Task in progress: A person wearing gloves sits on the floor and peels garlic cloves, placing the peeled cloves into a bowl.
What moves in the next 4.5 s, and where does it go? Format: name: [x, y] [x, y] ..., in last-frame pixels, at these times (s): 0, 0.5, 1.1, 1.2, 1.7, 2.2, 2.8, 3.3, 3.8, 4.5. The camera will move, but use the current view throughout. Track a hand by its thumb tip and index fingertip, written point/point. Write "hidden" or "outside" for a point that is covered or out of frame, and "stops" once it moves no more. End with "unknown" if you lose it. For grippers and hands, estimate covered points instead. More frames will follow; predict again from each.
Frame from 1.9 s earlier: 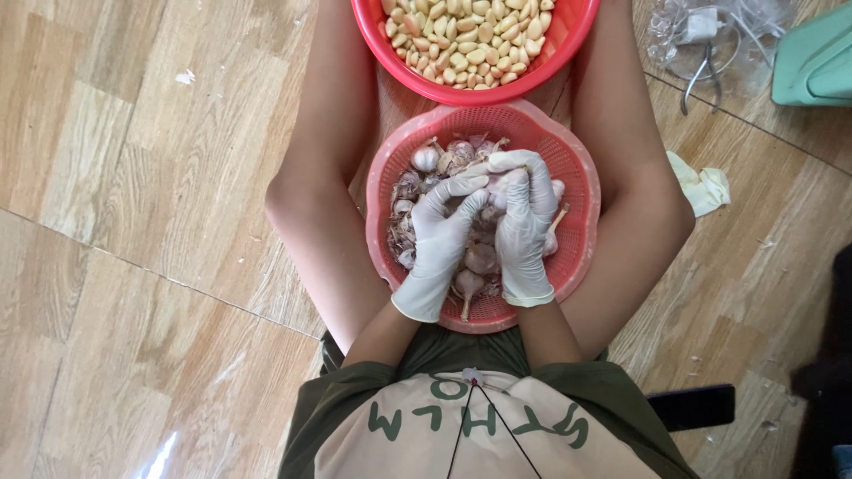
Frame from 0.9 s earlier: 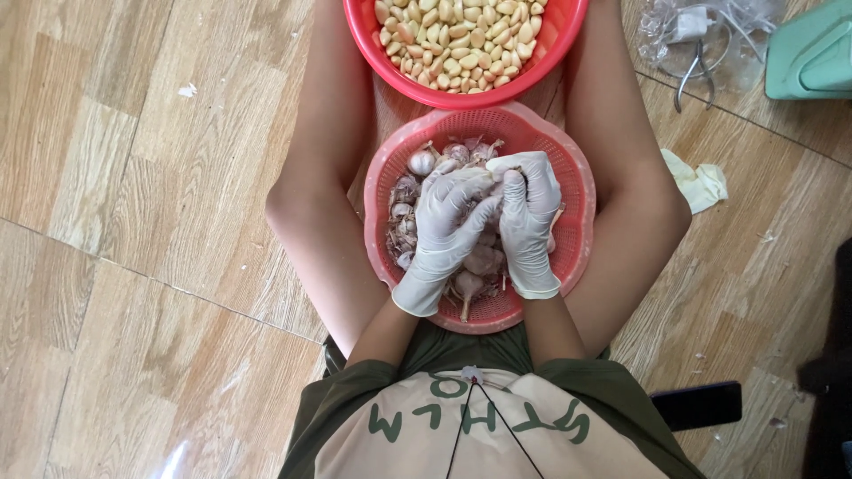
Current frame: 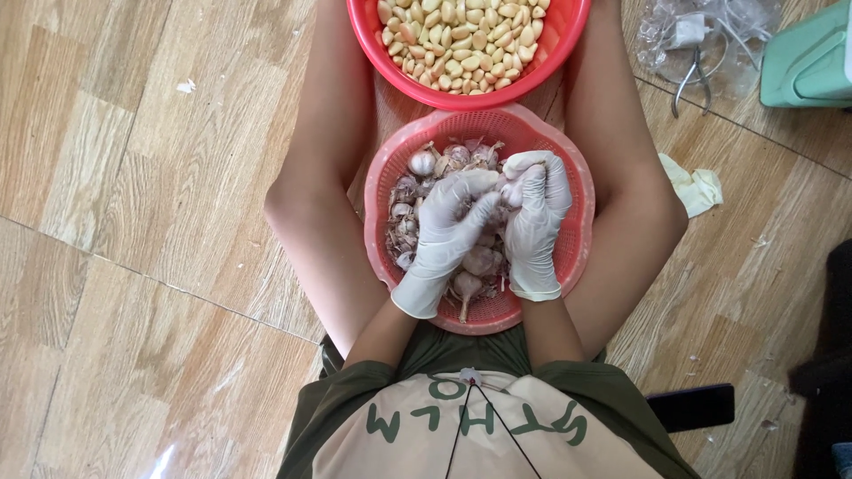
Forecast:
garlic bulb with long stem: [510, 193] [496, 201] [479, 210] [480, 211] [495, 222] [508, 233] [480, 228] stops
left hand: [506, 197]/[500, 177] [488, 164]/[484, 143] [479, 159]/[474, 177] [488, 194]/[478, 204] [505, 237]/[476, 187] [519, 217]/[530, 188] [475, 185]/[494, 180] [507, 192]/[519, 196] [502, 186]/[514, 194] [488, 190]/[509, 192]
right hand: [541, 158]/[515, 165] [474, 162]/[471, 171] [499, 174]/[477, 198] [505, 169]/[484, 197] outside outside [472, 239]/[478, 204] [479, 233]/[509, 212] [485, 232]/[505, 238] [471, 238]/[495, 233]

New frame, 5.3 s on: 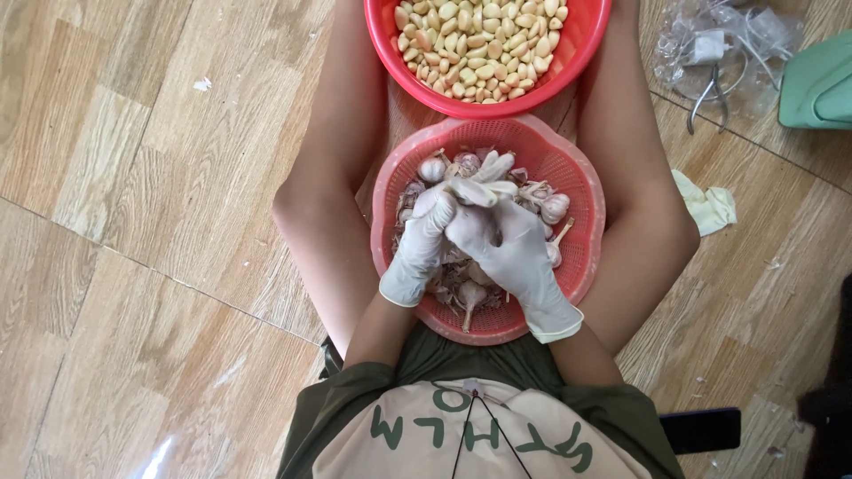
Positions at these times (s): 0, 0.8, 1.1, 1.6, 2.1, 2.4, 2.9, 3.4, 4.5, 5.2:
garlic bulb with long stem: [477, 222] [480, 225] [484, 218] [498, 226] [503, 220] [497, 223] [486, 216] [483, 219] [482, 215] [511, 197]
left hand: [466, 186]/[483, 180] [481, 202]/[509, 213] [471, 187]/[504, 185] [495, 208]/[518, 207] [498, 209]/[523, 204] [488, 204]/[515, 202] [467, 182]/[493, 192] [467, 184]/[493, 196] [455, 184]/[483, 195] [511, 207]/[515, 149]
right hand: [481, 205]/[462, 208] [476, 236]/[511, 191] [471, 232]/[498, 218] [481, 222]/[517, 210] [491, 221]/[512, 220] [480, 218]/[507, 210] [467, 218]/[503, 210] [481, 215]/[498, 212] [481, 212]/[477, 228] [491, 224]/[527, 179]

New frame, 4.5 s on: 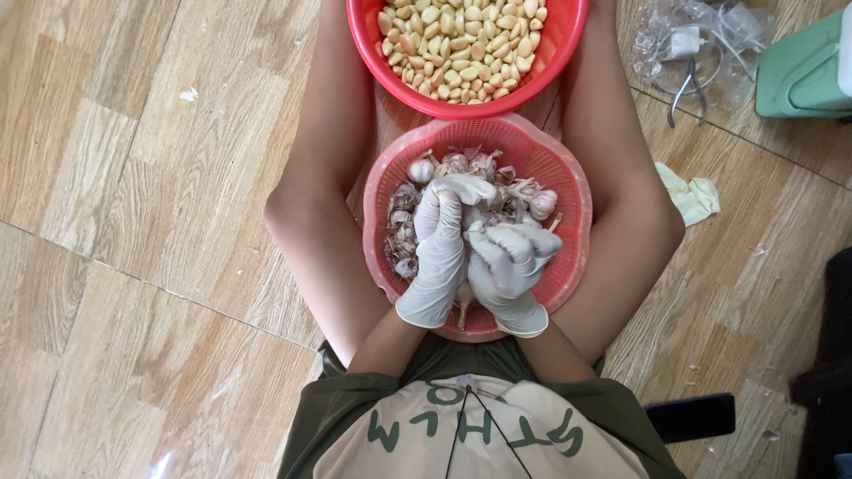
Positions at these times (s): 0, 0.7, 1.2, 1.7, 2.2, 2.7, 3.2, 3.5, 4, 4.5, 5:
garlic bulb with long stem: [474, 218] [501, 199] [496, 199] [504, 196] [511, 200] [487, 203] [513, 235] [494, 245] [503, 207] [509, 188] [501, 185]
left hand: [446, 188]/[474, 198] [502, 209]/[504, 152] [485, 203]/[501, 164] [490, 195]/[495, 172] [499, 190]/[506, 179] [471, 192]/[484, 182] [514, 247]/[507, 231] [494, 258]/[490, 248] [509, 228]/[505, 190] [511, 191]/[502, 175] [514, 215]/[514, 180]
right hand: [472, 214]/[470, 231] [483, 226]/[517, 182] [496, 210]/[509, 168] [475, 212]/[507, 175] [481, 212]/[520, 174] [463, 225]/[495, 181] [606, 4]/[535, 22] outside [539, 107]/[520, 110] [523, 192]/[502, 183] [516, 178]/[519, 185]

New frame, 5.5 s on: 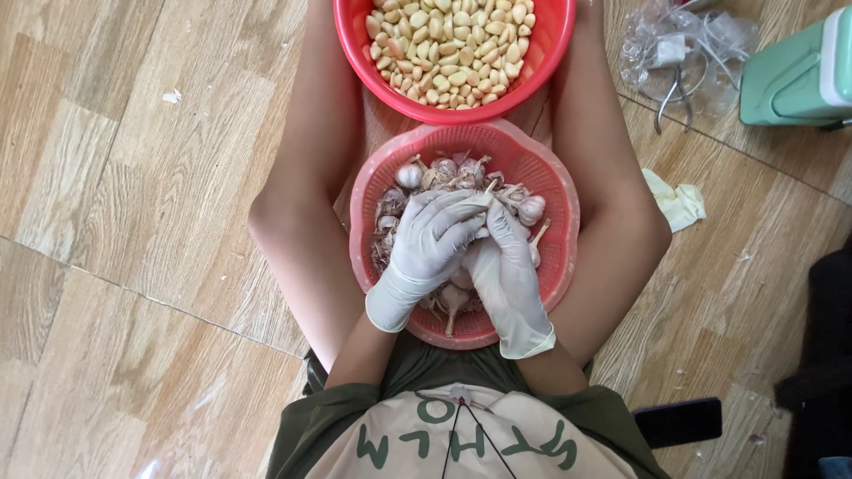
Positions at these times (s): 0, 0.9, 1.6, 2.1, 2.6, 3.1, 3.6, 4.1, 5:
garlic bulb with long stem: [482, 220] [499, 212] [517, 211] [493, 209] [510, 213] [516, 219] [510, 224] [516, 216] [543, 227]
left hand: [485, 233]/[487, 220] [494, 219]/[480, 214] [503, 205]/[497, 213] [479, 208]/[470, 211] [498, 223]/[491, 227] [504, 229]/[496, 237] [498, 228]/[484, 235] [505, 229]/[491, 237] [533, 238]/[518, 244]
right hand: [499, 202]/[490, 197] [499, 201]/[498, 212] [502, 210]/[528, 185] [459, 214]/[495, 189] [487, 215]/[492, 205] [532, 200]/[511, 212] [539, 198]/[502, 200] [515, 208]/[505, 198] [581, 202]/[538, 191]

